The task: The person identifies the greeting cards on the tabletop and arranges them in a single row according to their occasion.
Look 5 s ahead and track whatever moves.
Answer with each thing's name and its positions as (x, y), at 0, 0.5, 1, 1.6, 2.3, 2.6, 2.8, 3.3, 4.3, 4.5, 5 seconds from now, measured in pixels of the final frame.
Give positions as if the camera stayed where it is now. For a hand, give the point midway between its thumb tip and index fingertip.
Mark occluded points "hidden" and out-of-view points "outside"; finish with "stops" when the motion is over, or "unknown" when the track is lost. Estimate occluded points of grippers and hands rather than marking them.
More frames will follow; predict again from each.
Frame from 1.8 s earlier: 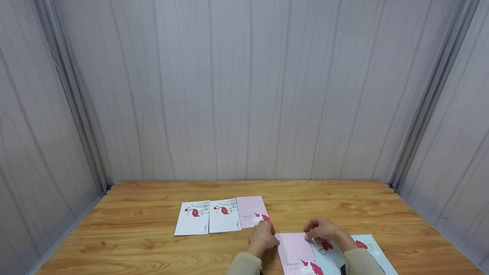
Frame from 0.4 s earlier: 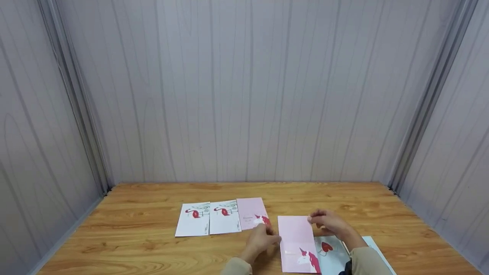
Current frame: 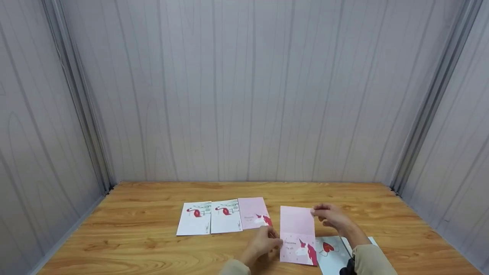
pink unicorn greeting card: (298, 235) (296, 229) (287, 217) (284, 214) (288, 206) (287, 209) (286, 209) (282, 208) stops
left hand: (278, 239) (277, 235) (271, 226) (267, 221) (271, 218) (274, 222) (275, 221) (273, 221) (272, 219) (273, 218) (280, 231)
right hand: (310, 209) (309, 205) (301, 213) (297, 218) (301, 208) (299, 208) (299, 209) (296, 211) (299, 209) (300, 205) (308, 211)

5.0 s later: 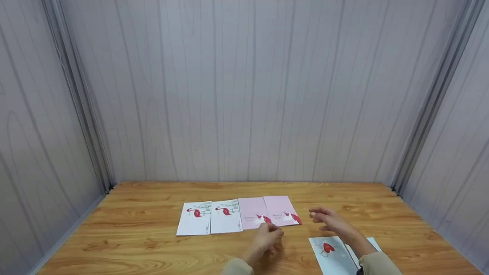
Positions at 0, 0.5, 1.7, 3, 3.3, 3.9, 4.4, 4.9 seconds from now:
left hand: (280, 231) (286, 234) (299, 239) unknown
right hand: (309, 211) (319, 220) (338, 237) (338, 239) (338, 239) (338, 239) (336, 238) (332, 232)

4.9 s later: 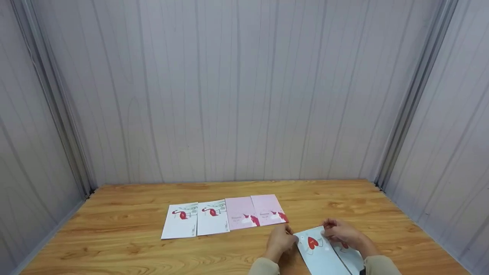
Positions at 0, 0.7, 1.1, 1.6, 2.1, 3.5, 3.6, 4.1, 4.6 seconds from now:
light blue heart greeting card: (321, 252) (313, 240) (312, 233) (309, 223) (300, 209) (300, 210) (299, 210) (297, 209) (295, 208)
left hand: (292, 236) (293, 238) (295, 241) (293, 236) (288, 222) (290, 218) (290, 218) (292, 223) (291, 225)
right hand: (318, 229) (318, 216) (322, 209) (321, 205) (314, 219) (315, 214) (314, 214) (310, 216) (308, 215)

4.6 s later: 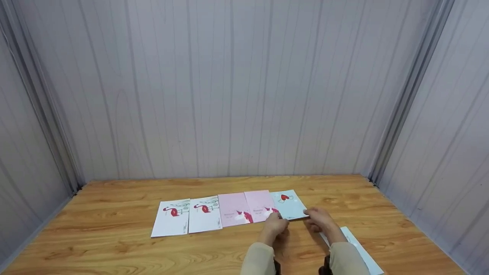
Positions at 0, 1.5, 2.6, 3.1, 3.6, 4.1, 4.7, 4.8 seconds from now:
light blue heart greeting card: (355, 246) (355, 246) (348, 260) stops
left hand: (285, 222) (288, 225) (308, 237) (308, 238) (312, 239) stops
right hand: (302, 211) (345, 227) (343, 233) (343, 233) (340, 236) stops

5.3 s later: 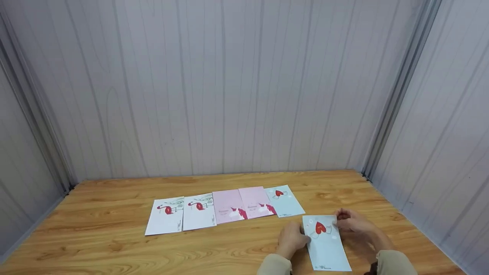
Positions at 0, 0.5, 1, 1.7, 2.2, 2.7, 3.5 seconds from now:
light blue heart greeting card: (325, 242) (326, 227) (315, 210) (318, 202) (317, 200) (317, 202) (312, 199)
left hand: (307, 236) (311, 237) (304, 219) (308, 217) (304, 214) (306, 213) (309, 215)
right hand: (330, 219) (336, 204) (330, 214) (334, 211) (332, 208) (334, 210) (325, 206)

